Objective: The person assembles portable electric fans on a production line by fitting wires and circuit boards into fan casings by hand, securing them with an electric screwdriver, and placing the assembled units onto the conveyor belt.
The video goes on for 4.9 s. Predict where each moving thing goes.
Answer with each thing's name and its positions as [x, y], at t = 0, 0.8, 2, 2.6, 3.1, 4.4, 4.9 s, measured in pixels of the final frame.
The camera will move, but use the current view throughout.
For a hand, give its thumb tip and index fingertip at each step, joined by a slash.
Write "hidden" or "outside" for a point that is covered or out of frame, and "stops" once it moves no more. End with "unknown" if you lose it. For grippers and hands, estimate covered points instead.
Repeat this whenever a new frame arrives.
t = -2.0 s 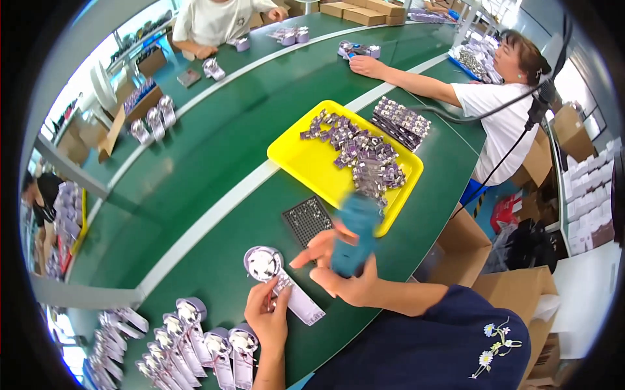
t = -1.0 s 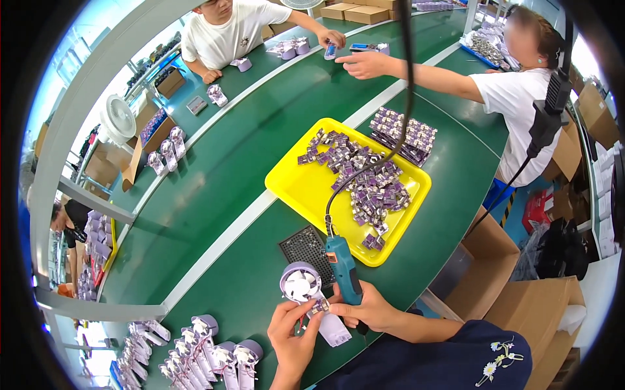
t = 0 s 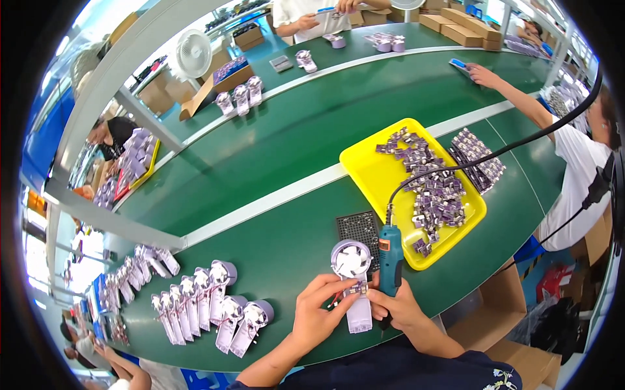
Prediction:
teal electric screwdriver: [390, 263] [433, 276] [430, 268] [426, 272] [448, 164] [388, 262] [433, 266]
lilac fan casing with white blades: [354, 283] [278, 96] hidden hidden [269, 98] hidden hidden
lilac fan casing with white blades: [250, 327] [250, 327] [250, 327] [253, 311] [323, 275] [327, 275] [329, 278]
small purple circuit board: hidden hidden hidden hidden hidden [375, 295] [395, 285]
left hand: [354, 296]/[353, 280] [282, 99]/[280, 95] [244, 344]/[229, 326] [271, 328]/[267, 322] [318, 274]/[317, 269] stops
right hand: [367, 294]/[372, 283] [420, 290]/[416, 295] [423, 274]/[414, 270] [415, 278]/[409, 274] [436, 191]/[441, 180] [376, 293]/[382, 286] [407, 285]/[417, 279]

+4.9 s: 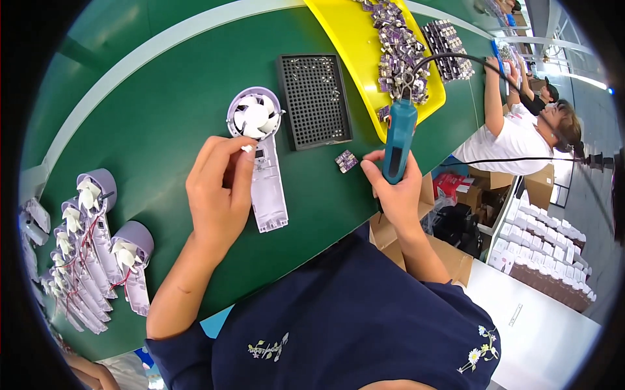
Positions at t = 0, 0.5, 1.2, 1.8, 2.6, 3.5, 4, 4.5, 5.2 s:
teal electric screwdriver: [398, 142] [389, 138] [348, 160] [286, 110] [276, 126] [279, 124] [271, 148] [271, 148] [466, 130]
lilac fan casing with white blades: [262, 154] [266, 149] [267, 149] [271, 160] [270, 168] [270, 166] [272, 158] [269, 159] [265, 148]
small purple circuit board: [346, 161] [349, 167] [332, 174] [273, 152] [267, 159] [268, 154] hidden hidden [265, 155]
left hand: [246, 151]/[248, 145] [247, 141]/[246, 137] [253, 146]/[249, 139] [249, 147]/[251, 137] [249, 153]/[251, 140] [250, 150]/[253, 137] [275, 171]/[262, 150] [269, 167]/[256, 155] [266, 163]/[261, 142]
right hand: [363, 162]/[374, 154] [352, 161]/[367, 150] [337, 179]/[349, 161] [282, 158]/[285, 131] [273, 162]/[285, 132] [278, 160]/[288, 129] [291, 173]/[282, 135] [285, 177]/[279, 137] [515, 190]/[492, 92]

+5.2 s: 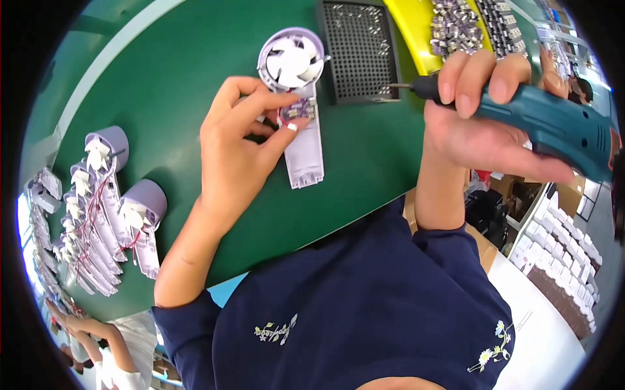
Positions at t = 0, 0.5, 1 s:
teal electric screwdriver: [532, 115] [531, 133] [526, 122]
right hand: [568, 196]/[568, 80] [547, 207]/[548, 99] [525, 189]/[514, 82]

